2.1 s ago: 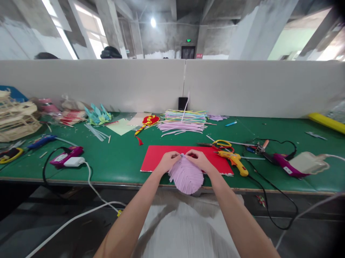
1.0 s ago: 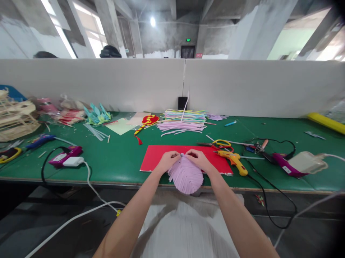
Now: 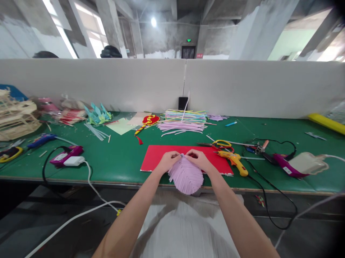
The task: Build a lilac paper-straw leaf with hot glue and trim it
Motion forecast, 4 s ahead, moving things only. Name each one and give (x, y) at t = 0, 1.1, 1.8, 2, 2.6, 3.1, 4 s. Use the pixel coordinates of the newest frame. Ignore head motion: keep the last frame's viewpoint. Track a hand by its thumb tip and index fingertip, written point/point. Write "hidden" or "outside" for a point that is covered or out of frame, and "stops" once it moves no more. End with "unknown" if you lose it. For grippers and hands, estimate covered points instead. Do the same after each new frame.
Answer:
lilac paper-straw leaf: (187, 175) (187, 174) (188, 168) (188, 168) (188, 163) (188, 164) (186, 173)
left hand: (181, 156)/(181, 159) (180, 155)/(181, 153) (178, 153)/(177, 157) (179, 153)/(177, 157) (177, 151)/(177, 153) (176, 150)/(176, 150) (180, 155)/(178, 159)
right hand: (186, 157)/(186, 157) (186, 157)/(186, 157) (188, 154)/(189, 155) (188, 154)/(189, 155) (191, 150)/(190, 147) (190, 150)/(190, 148) (189, 152)/(190, 157)

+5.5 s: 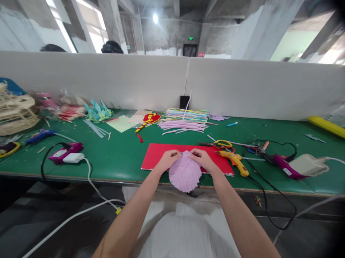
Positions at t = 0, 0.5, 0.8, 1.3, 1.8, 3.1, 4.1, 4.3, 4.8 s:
lilac paper-straw leaf: (185, 172) (185, 172) (185, 171) (185, 172) (186, 173) (185, 174) (185, 172) (185, 173) (186, 158)
left hand: (181, 155)/(181, 158) (180, 154)/(180, 157) (180, 153)/(177, 158) (181, 153)/(176, 158) (181, 154)/(177, 160) (181, 155)/(177, 161) (180, 154)/(176, 160) (179, 154)/(174, 159) (174, 146)/(178, 149)
right hand: (188, 156)/(189, 157) (188, 156)/(189, 157) (188, 156)/(190, 157) (189, 156)/(190, 157) (189, 157)/(190, 158) (188, 157)/(189, 158) (188, 157)/(190, 158) (188, 157)/(190, 158) (195, 147)/(193, 145)

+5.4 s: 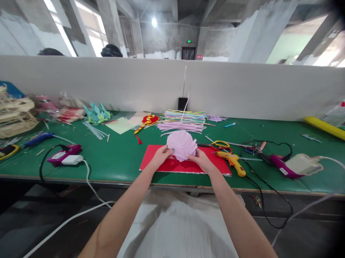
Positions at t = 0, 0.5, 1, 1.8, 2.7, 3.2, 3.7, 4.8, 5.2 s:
lilac paper-straw leaf: (181, 145) (181, 146) (182, 146) (178, 152) (180, 158) (180, 158) (180, 158) (182, 155) (180, 153)
short lilac paper straw piece: hidden hidden (178, 133) (178, 133) (178, 133) (178, 133) (177, 134) (195, 133) (189, 140)
left hand: (175, 150)/(172, 150) (175, 151)/(174, 148) (178, 159)/(178, 151) (172, 158)/(173, 154) (169, 160)/(173, 153) (169, 160)/(173, 153) (170, 160)/(173, 153) (175, 149)/(177, 145) (168, 153)/(168, 148)
right hand: (188, 155)/(187, 147) (188, 153)/(187, 149) (188, 154)/(186, 149) (188, 153)/(190, 148) (180, 136)/(180, 135) (179, 133)/(179, 129) (176, 136)/(176, 132) (195, 137)/(194, 136) (206, 138)/(208, 135)

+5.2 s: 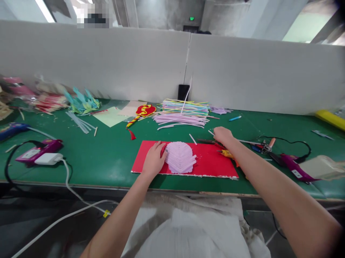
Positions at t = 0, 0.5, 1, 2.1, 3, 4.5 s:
pale lilac paper straw piece: (211, 133) (215, 126) (190, 133) (190, 141) (193, 148) (191, 146)
left hand: (165, 151)/(166, 144) (166, 152)/(166, 145) (167, 152)/(166, 144) (163, 152)/(167, 147) (166, 153)/(165, 145) (176, 167)/(170, 147)
right hand: (209, 133)/(211, 129) (213, 120)/(214, 120) (196, 134)/(193, 134) (195, 144)/(192, 144) (194, 148)/(192, 148) (193, 151)/(194, 151)

